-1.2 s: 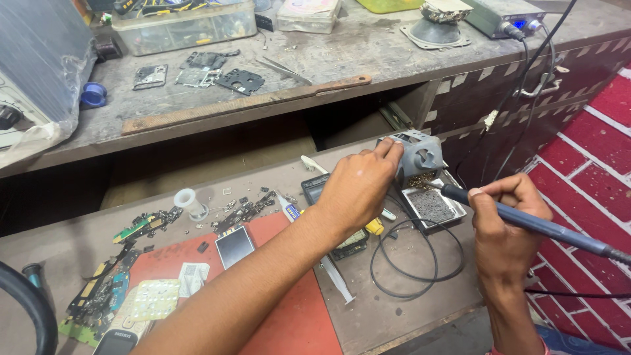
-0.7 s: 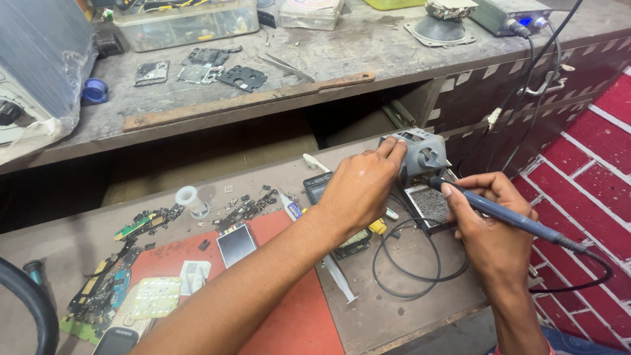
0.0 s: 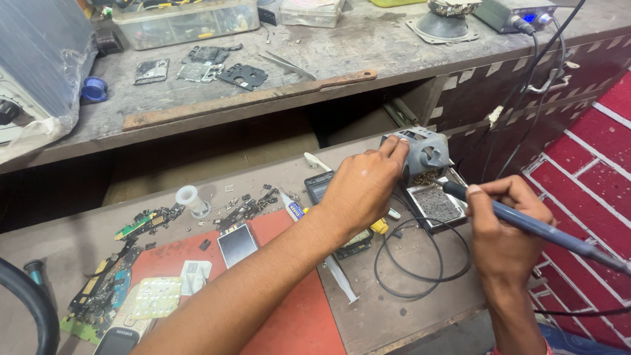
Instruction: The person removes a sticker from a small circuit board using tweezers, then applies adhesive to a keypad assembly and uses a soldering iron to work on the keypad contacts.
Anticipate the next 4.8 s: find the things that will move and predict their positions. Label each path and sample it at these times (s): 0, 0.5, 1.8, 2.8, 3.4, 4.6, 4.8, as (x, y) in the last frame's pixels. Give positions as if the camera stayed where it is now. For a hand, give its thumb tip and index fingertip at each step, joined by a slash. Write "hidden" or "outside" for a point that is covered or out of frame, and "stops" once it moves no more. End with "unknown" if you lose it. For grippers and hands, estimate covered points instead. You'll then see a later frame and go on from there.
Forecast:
blue-handled soldering iron: (523, 221) (506, 230) (504, 226) (511, 227) (547, 241) (428, 264) (421, 264)
left hand: (378, 184)/(401, 143) (382, 193)/(400, 142) (385, 193)/(401, 143) (381, 194)/(397, 146) (365, 184)/(378, 160) (243, 303)/(245, 279) (244, 321)/(246, 298)
right hand: (476, 186)/(475, 190) (463, 195)/(462, 193) (462, 191)/(463, 194) (469, 191)/(465, 194) (524, 209)/(509, 215) (381, 263)/(383, 236) (371, 266)/(371, 242)

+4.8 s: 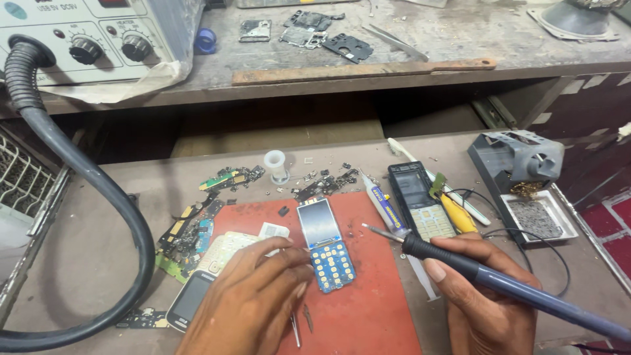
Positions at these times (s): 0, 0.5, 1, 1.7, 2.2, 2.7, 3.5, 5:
blue-handled soldering iron: (495, 280) (469, 280) (480, 298) (473, 300) stops
left hand: (300, 292)/(304, 271) (293, 308)/(316, 270) (292, 314)/(321, 265) (295, 316)/(320, 262) (293, 320)/(323, 263) (298, 301)/(316, 263) (307, 291)/(316, 263) (304, 287)/(314, 264)
right hand: (437, 270)/(438, 244) (417, 269)/(418, 265) (421, 284)/(428, 281) (415, 293)/(421, 288) stops

